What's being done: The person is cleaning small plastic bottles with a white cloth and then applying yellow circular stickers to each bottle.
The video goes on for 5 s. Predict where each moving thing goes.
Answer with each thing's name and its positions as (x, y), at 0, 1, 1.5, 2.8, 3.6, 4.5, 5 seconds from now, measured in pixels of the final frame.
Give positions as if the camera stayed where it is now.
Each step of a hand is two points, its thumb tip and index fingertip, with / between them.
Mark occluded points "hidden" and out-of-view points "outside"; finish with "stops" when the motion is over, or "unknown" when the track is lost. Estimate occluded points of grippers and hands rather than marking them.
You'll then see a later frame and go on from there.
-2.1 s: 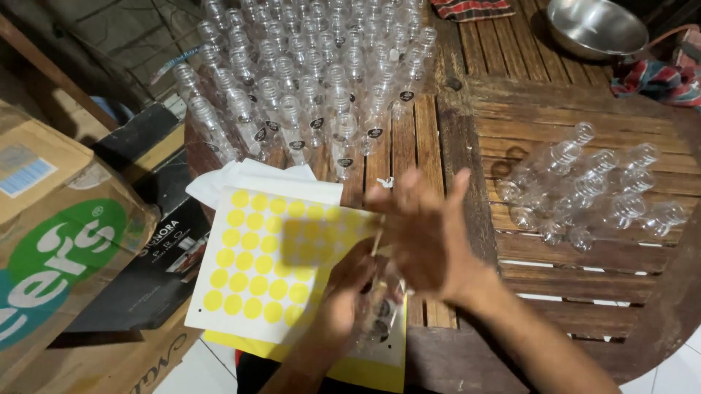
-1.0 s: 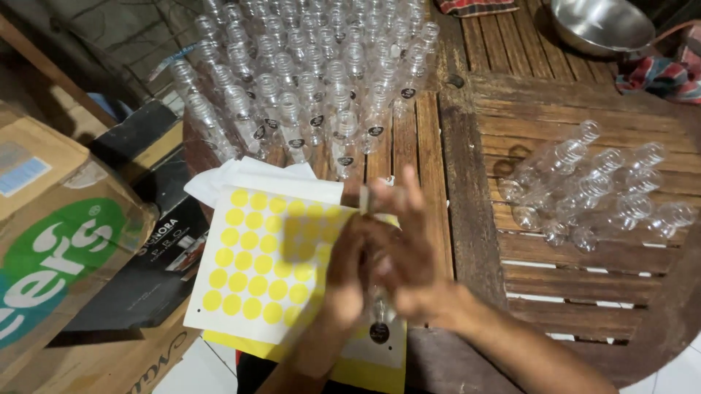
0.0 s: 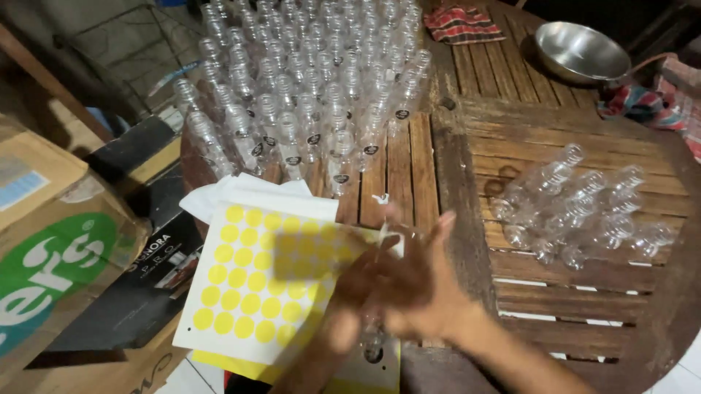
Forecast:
clear plastic bottle: (383, 279) (379, 251) (386, 268) (383, 295) (368, 271) (373, 291) (341, 248)
white cloth: (356, 328) (367, 324) hidden (429, 265) (351, 328) (389, 251) (350, 256)
left hand: (382, 266)/(400, 251) (349, 261)/(367, 246) (370, 269)/(390, 240) (364, 264)/(392, 263) (349, 260)/(373, 250) (366, 267)/(376, 250) (329, 229)/(344, 225)
right hand: (375, 335)/(410, 235) (367, 328)/(331, 297) (341, 339)/(339, 294) (422, 245)/(422, 232) (355, 307)/(373, 239) (386, 224)/(384, 230) (354, 274)/(342, 276)

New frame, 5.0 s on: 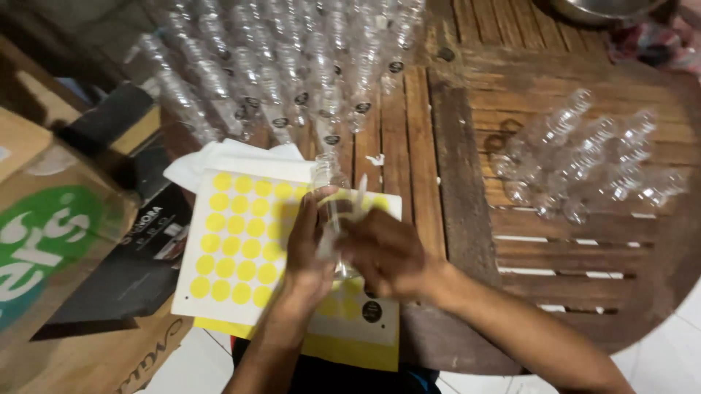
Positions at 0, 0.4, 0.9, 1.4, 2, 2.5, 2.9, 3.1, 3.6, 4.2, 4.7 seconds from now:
clear plastic bottle: (334, 217) (345, 237) (327, 226) (354, 248) (356, 237) (360, 227) (345, 204) (345, 200) (347, 226) (339, 201) (346, 220)
white cloth: (342, 224) (343, 215) (317, 285) (385, 186) (371, 224) (370, 195) (361, 197) (350, 209) (342, 181) (332, 144) hidden
left hand: (320, 197)/(337, 192) (337, 208)/(348, 201) (309, 208)/(333, 200) (331, 226)/(363, 218) (335, 211)/(364, 212) (341, 202)/(361, 198) (318, 181)/(339, 180) (322, 178)/(341, 177) (329, 197)/(354, 202) (323, 178)/(343, 179) (326, 178)/(346, 185)
right hand: (346, 243)/(334, 246) (362, 231)/(351, 245) (330, 286)/(329, 284) (395, 177)/(387, 164) (358, 203)/(355, 199) (371, 172)/(367, 170) (365, 192)/(354, 180) (352, 200)/(346, 190) (337, 196)/(312, 180) (340, 155)/(320, 113) (338, 184)/(306, 165)

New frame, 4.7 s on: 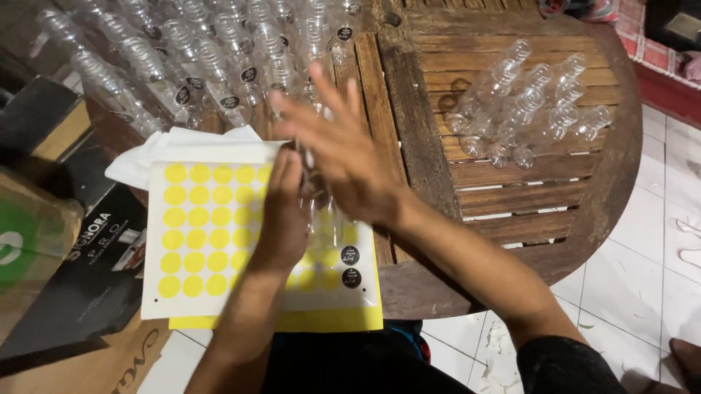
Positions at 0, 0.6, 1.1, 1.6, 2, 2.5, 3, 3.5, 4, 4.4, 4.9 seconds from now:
clear plastic bottle: (320, 192) (304, 180) (322, 260) (326, 258) (324, 261) (331, 262) (319, 257) (317, 271) (325, 280) (326, 295) (331, 289)
white cloth: hidden hidden (346, 217) (343, 201) (336, 219) (346, 182) (336, 201) (345, 215) (340, 234) (346, 207) (354, 173)
left hand: (292, 151)/(314, 156) (276, 171)/(305, 173) (308, 203)/(352, 200) (310, 212)/(351, 209) (310, 214)/(347, 209) (313, 220)/(351, 234) (292, 223)/(338, 219) (294, 229)/(333, 225) (317, 234)/(343, 267) (320, 242)/(356, 307) (308, 250)/(367, 251)
right hand: (306, 155)/(271, 138) (292, 177)/(270, 189) (308, 195)/(306, 209) (348, 134)/(345, 164) (336, 180)/(328, 189) (349, 134)/(343, 131) (359, 186)/(311, 168) (354, 212)/(312, 194) (336, 206)/(313, 209) (333, 216)/(346, 221) (357, 153)/(346, 137)

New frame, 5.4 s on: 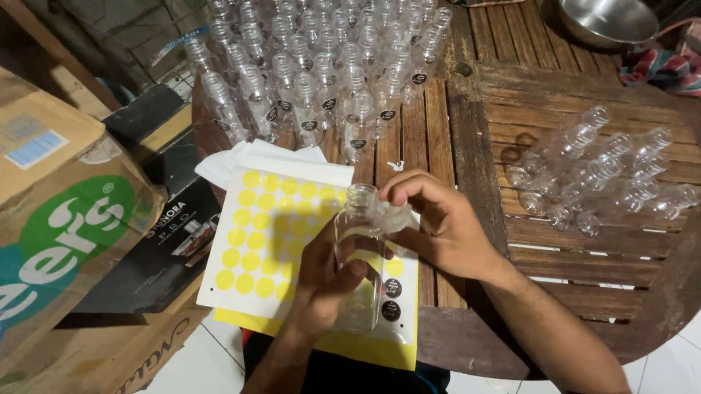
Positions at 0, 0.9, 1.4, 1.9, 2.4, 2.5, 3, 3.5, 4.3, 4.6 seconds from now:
clear plastic bottle: (358, 263) (371, 272) (371, 268) (331, 259) (331, 255) (330, 253) (327, 252) (342, 261) (367, 283) (361, 290)
white cloth: (387, 217) (417, 205) (396, 209) (390, 193) (395, 209) (398, 213) (410, 206) (420, 210) (390, 251) (381, 243)
left hand: (366, 264)/(375, 220) (387, 290)/(393, 245) (377, 273)/(384, 227) (331, 271)/(341, 221) (327, 258)/(335, 221) (324, 257)/(336, 215) (325, 254)/(338, 212) (354, 255)/(353, 211) (399, 280)/(390, 259) (380, 278)/(386, 284)
right hand: (387, 233)/(391, 209) (425, 201)/(430, 188) (405, 216)/(404, 200) (432, 186)/(424, 183) (432, 168)/(428, 170) (432, 169)/(427, 168) (452, 170)/(450, 167) (463, 170)/(458, 170) (396, 277)/(381, 260) (405, 254)/(398, 221)

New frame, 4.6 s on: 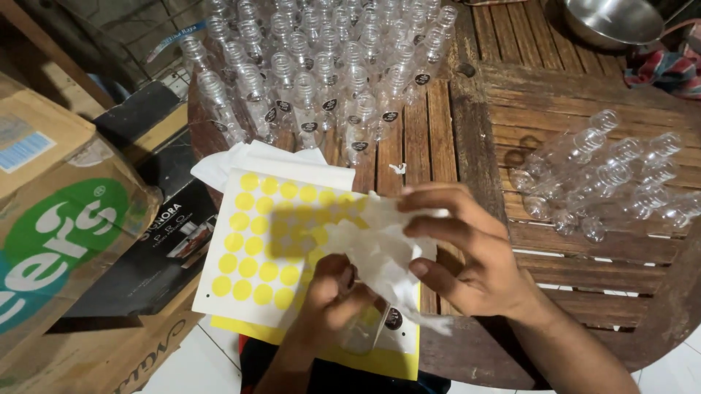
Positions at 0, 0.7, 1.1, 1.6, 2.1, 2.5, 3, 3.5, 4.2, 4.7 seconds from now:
clear plastic bottle: (361, 301) (379, 297) (422, 318) (403, 297) (397, 262) (407, 245) (397, 246) (397, 228) (396, 220) (399, 222)
white cloth: (383, 254) (410, 257) (450, 264) (437, 272) (402, 240) (418, 232) (401, 234) (399, 216) stops
left hand: (381, 289)/(388, 294) (409, 287)/(402, 264) (376, 222)/(399, 205) (434, 290)/(435, 283) (395, 284)/(396, 219) (401, 280)/(367, 208) (414, 247)/(384, 193) (422, 225)/(398, 184) (432, 217)/(415, 197) (424, 226)/(413, 196)
right hand: (408, 266)/(401, 232) (403, 224)/(408, 222) (440, 235)/(459, 217) (438, 234)/(446, 228) (384, 273)/(376, 218) (405, 247)/(407, 207) (377, 250)/(389, 214) (375, 235)/(382, 200) (397, 242)/(384, 208) (381, 240)/(383, 181)

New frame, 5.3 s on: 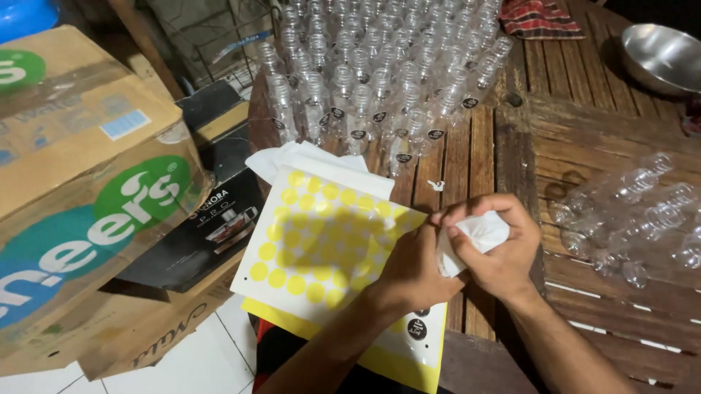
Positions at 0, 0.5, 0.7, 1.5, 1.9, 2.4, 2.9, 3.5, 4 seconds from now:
clear plastic bottle: (462, 250) (483, 249) (499, 245) (511, 253) (517, 258) (523, 261) (502, 247) (484, 242) (496, 255)
white cloth: (471, 240) (497, 239) (522, 231) (535, 236) (571, 226) (585, 234) (544, 223) (540, 209) (537, 236)
left hand: (470, 262)/(454, 240) (493, 298)/(475, 256) (487, 313)/(456, 237) (443, 262)/(484, 293) (468, 306)/(458, 259) (460, 300)/(475, 288) (466, 293)/(468, 265) (451, 286)/(448, 247) (453, 293)/(461, 272)
right hand: (445, 227)/(471, 212) (470, 236)/(508, 192) (511, 217)/(549, 188) (532, 227)/(559, 184) (586, 207)/(604, 175) (589, 219)/(580, 209) (576, 236)/(520, 199) (579, 233)/(552, 164) (567, 209)/(565, 204)

